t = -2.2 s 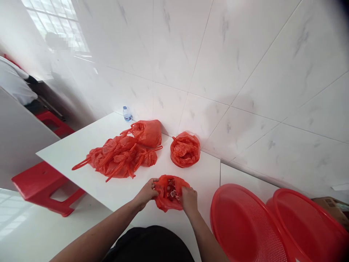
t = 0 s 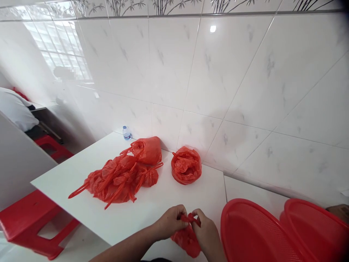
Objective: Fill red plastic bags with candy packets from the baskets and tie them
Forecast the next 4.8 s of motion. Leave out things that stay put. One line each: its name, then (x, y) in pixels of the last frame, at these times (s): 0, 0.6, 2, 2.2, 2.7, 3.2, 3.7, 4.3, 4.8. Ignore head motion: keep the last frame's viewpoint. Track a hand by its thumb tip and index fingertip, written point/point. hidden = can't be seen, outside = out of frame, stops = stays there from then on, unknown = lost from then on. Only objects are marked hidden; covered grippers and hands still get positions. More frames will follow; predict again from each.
red plastic bag: (187, 238) (188, 228) (143, 196) (138, 195) (136, 199) stops
red plastic basket: (317, 233) (317, 233) (317, 233) (317, 233) (317, 233) (348, 248) outside (252, 226) (218, 228)
handful of red candy packets: hidden hidden (333, 258) (333, 258) (333, 258) (333, 258) (342, 255) (239, 200) (217, 217)
left hand: (186, 226)/(185, 221) (167, 225)/(167, 227) (143, 218)/(153, 203) (139, 216)/(144, 204) (158, 220)/(162, 207) (160, 241)/(164, 224) (187, 251)/(189, 231) (191, 243)/(192, 229) (180, 235)/(179, 225)
right hand: (193, 222)/(190, 217) (208, 212)/(206, 209) (191, 245)/(191, 250) (193, 247)/(192, 251) (270, 258)/(259, 246) unknown

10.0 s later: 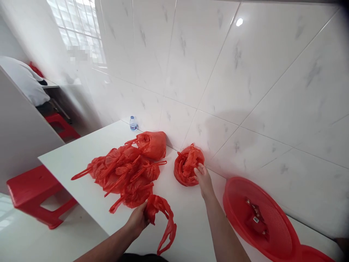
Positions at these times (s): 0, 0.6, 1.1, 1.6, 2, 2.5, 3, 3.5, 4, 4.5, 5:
red plastic bag: (157, 208) (178, 209) (186, 217) (185, 224) (190, 207) (204, 225) (218, 219) (207, 235) (202, 252) (193, 232) (192, 223)
red plastic basket: (261, 222) (261, 222) (261, 222) (261, 222) (261, 222) (261, 222) (261, 222) (261, 222) (261, 222) (261, 222) (258, 251)
left hand: (149, 200)/(151, 205) (166, 195)/(164, 199) (171, 204)/(171, 193) (177, 201)/(173, 203) (165, 189)/(161, 190) (174, 230)/(175, 225) (181, 190)/(181, 194) (176, 201)/(171, 208) (178, 201)/(176, 211) (179, 203)/(180, 208) (180, 199)/(181, 201)
right hand: (195, 168)/(197, 164) (196, 218)/(194, 223) (205, 221)/(201, 227) (203, 229)/(202, 240) (217, 235)/(218, 237) (236, 228)/(232, 231) (255, 249)/(250, 247) (239, 244)/(230, 241) (237, 253)/outside (256, 237)/(254, 242) outside

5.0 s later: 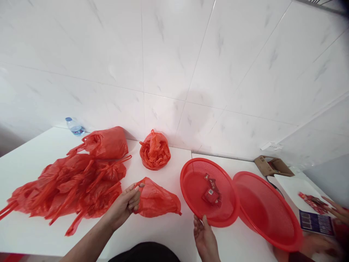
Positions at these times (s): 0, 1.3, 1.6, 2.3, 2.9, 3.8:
red plastic bag: (155, 199) (149, 199) (153, 197) (147, 201) (150, 198) (151, 200)
red plastic basket: (209, 192) (206, 212) stops
handful of red candy packets: (212, 194) (207, 212) (192, 210) (159, 205) (148, 199) (148, 199)
left hand: (140, 186)/(143, 187) (130, 183)/(137, 184) (136, 180)/(144, 182) (136, 186)/(143, 188) (133, 187)/(138, 187) (127, 189)/(134, 190)
right hand: (203, 213)/(200, 215) (203, 218)/(205, 203) unknown

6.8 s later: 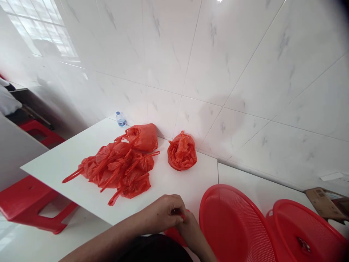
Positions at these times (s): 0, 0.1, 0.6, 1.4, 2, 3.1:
red plastic bag: (176, 233) (177, 231) (176, 214) (176, 214) (177, 211) (175, 202)
left hand: (177, 219)/(184, 221) (178, 214)/(184, 212) (176, 206)/(180, 207) (175, 197)/(174, 198) (174, 202)/(174, 201) (150, 194)/(150, 196)
right hand: (173, 216)/(175, 221) (175, 207)/(179, 218) (184, 190)/(180, 206) (182, 202)/(179, 195) (185, 197)/(184, 190) (199, 197)/(200, 203)

